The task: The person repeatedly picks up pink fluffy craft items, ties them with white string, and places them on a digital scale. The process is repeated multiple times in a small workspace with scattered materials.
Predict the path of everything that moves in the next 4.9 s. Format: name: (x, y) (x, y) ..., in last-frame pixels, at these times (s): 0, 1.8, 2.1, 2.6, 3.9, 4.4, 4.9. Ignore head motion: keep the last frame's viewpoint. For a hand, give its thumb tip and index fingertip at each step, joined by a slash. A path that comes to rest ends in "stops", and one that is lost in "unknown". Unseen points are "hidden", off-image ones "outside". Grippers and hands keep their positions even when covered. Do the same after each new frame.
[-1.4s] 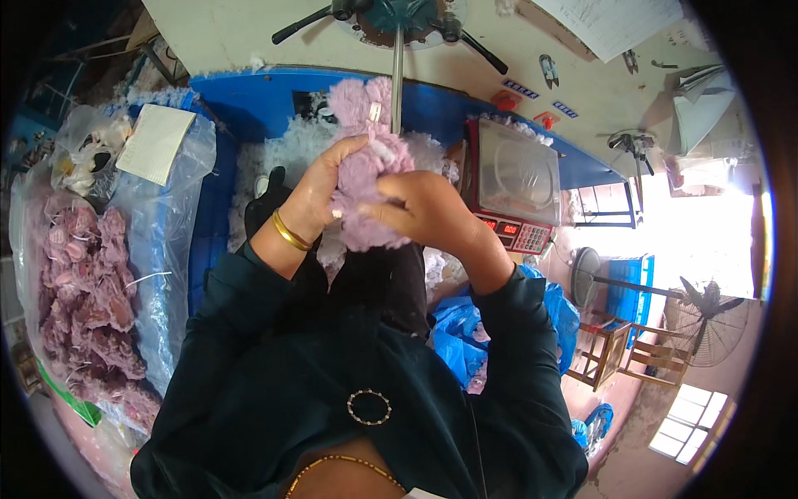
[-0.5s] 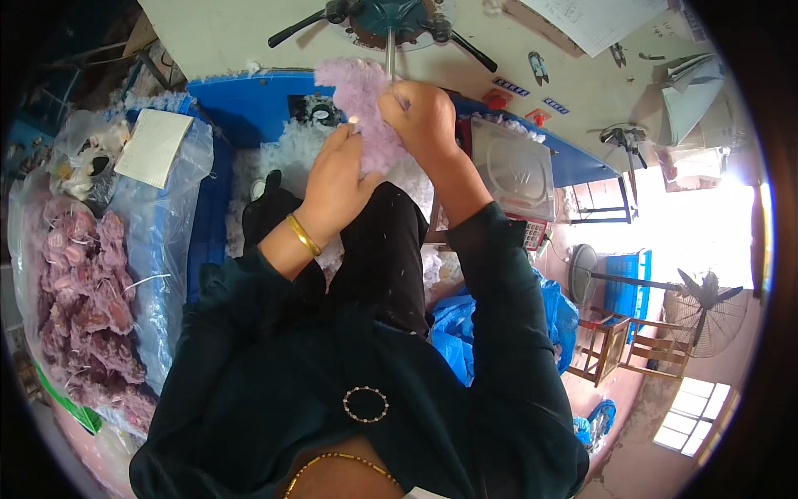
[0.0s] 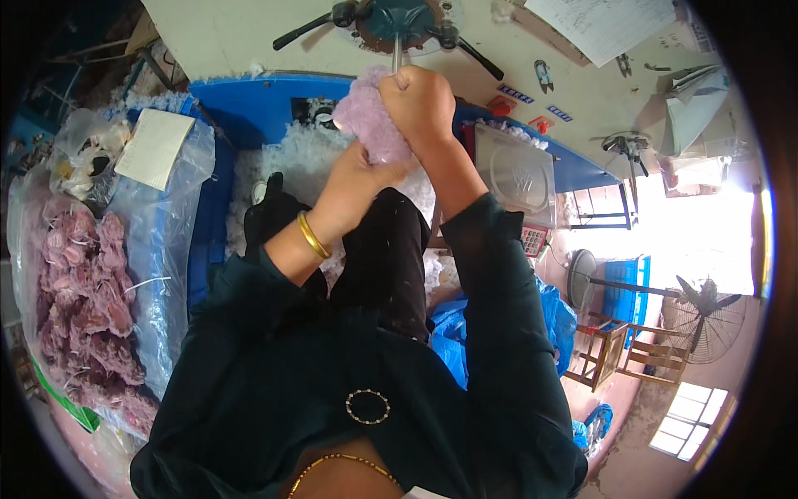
pink plush bunny: (372, 119) (392, 90) (367, 85) (399, 130) (377, 127) (384, 117) (387, 143)
left hand: (400, 145)/(394, 153) (390, 141)/(397, 110) (367, 138)/(388, 109) (377, 123)/(398, 129) (382, 155)/(369, 124) (397, 122)/(373, 116) (384, 177)/(371, 132)
right hand: (384, 82)/(397, 93) (409, 104)/(420, 113) (395, 88)/(409, 105) (432, 118)/(427, 122) (387, 102)/(398, 113) (404, 66)/(398, 83) (376, 182)/(405, 113)

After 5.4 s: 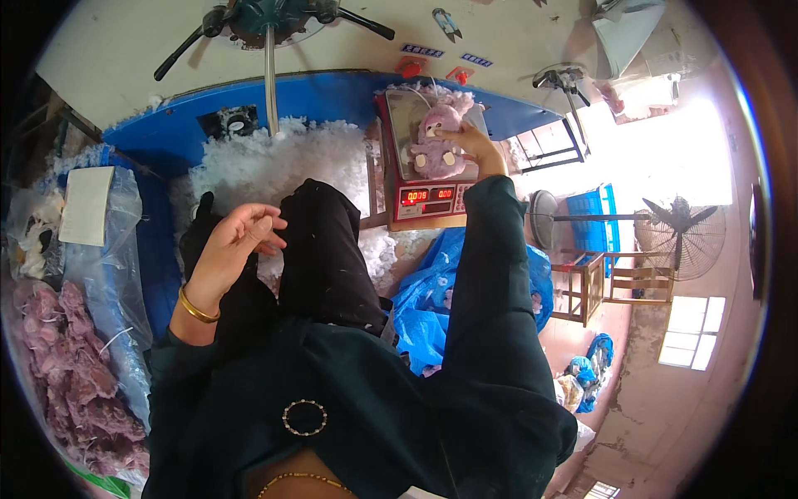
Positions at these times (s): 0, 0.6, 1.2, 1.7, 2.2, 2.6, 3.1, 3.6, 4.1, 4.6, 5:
pink plush bunny: hidden hidden hidden hidden (176, 306) (166, 246) (253, 218) (296, 203) (294, 207) (304, 136) (273, 95)
left hand: (263, 215)/(276, 211) (248, 236)/(258, 235) (215, 348)/(219, 349) (240, 338)/(239, 339) (193, 320)/(190, 320) (140, 288)/(134, 293) (244, 234)/(253, 216) (279, 231)/(281, 207) (282, 247)/(283, 223) (268, 168)/(265, 145) (267, 104)/(273, 95)
right hand: (439, 134)/(454, 124) (415, 129)/(428, 126) (414, 226)/(413, 222) (435, 221)/(438, 222) (313, 183)/(310, 173) (188, 260)/(179, 230) (258, 213)/(259, 196) (297, 247)/(275, 208) (303, 252)/(274, 208) (308, 171)/(300, 149) (281, 107)/(294, 83)

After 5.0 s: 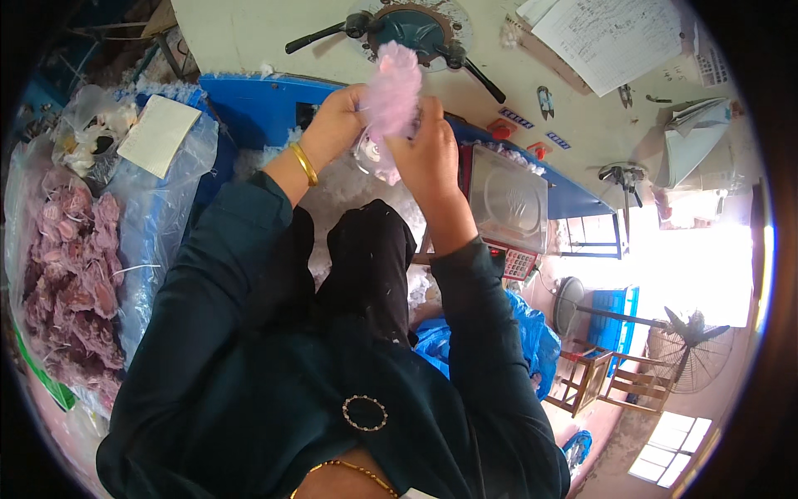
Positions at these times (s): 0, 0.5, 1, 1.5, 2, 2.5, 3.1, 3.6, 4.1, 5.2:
pink plush bunny: (389, 115) (390, 149) (413, 116) (399, 153) (363, 186) (389, 105) (385, 116) (386, 125) (383, 130) (394, 120)
left hand: (381, 120)/(386, 114) (376, 132)/(386, 134) (399, 157)/(388, 127) (373, 167)/(369, 150) (368, 166)/(387, 171) (400, 158)/(384, 141) (377, 111)/(381, 124) (387, 147)/(383, 138) (384, 127)/(387, 134) (397, 176)/(400, 159)
right hand: (395, 130)/(412, 113) (407, 107)/(420, 99) (418, 77)/(425, 70) (403, 126)/(404, 129) (355, 226)/(376, 206) (394, 94)/(411, 101) (388, 77)/(403, 85) (387, 90)/(401, 100) (385, 93)/(402, 103) (404, 135)/(409, 147)

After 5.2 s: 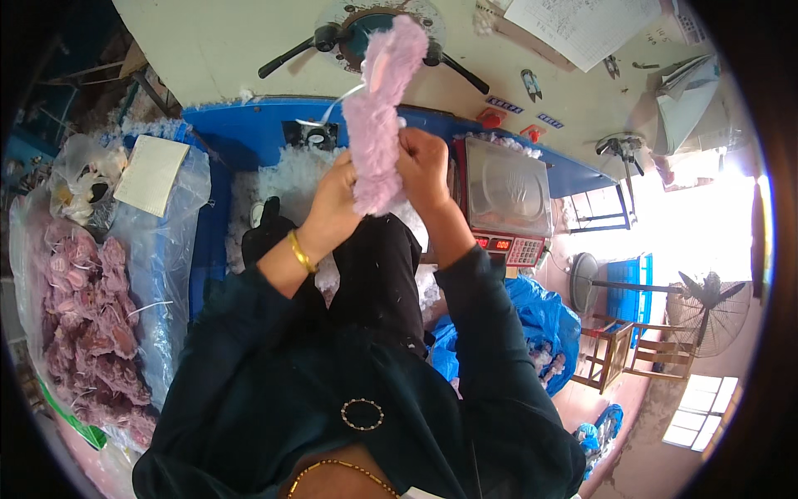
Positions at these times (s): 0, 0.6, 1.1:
pink plush bunny: (377, 127) (353, 112) (373, 142)
left hand: (388, 184)/(389, 166) (368, 160)/(374, 137) (372, 144)/(373, 135)
right hand: (389, 140)/(397, 151) (377, 120)/(395, 136) (382, 141)/(394, 126)

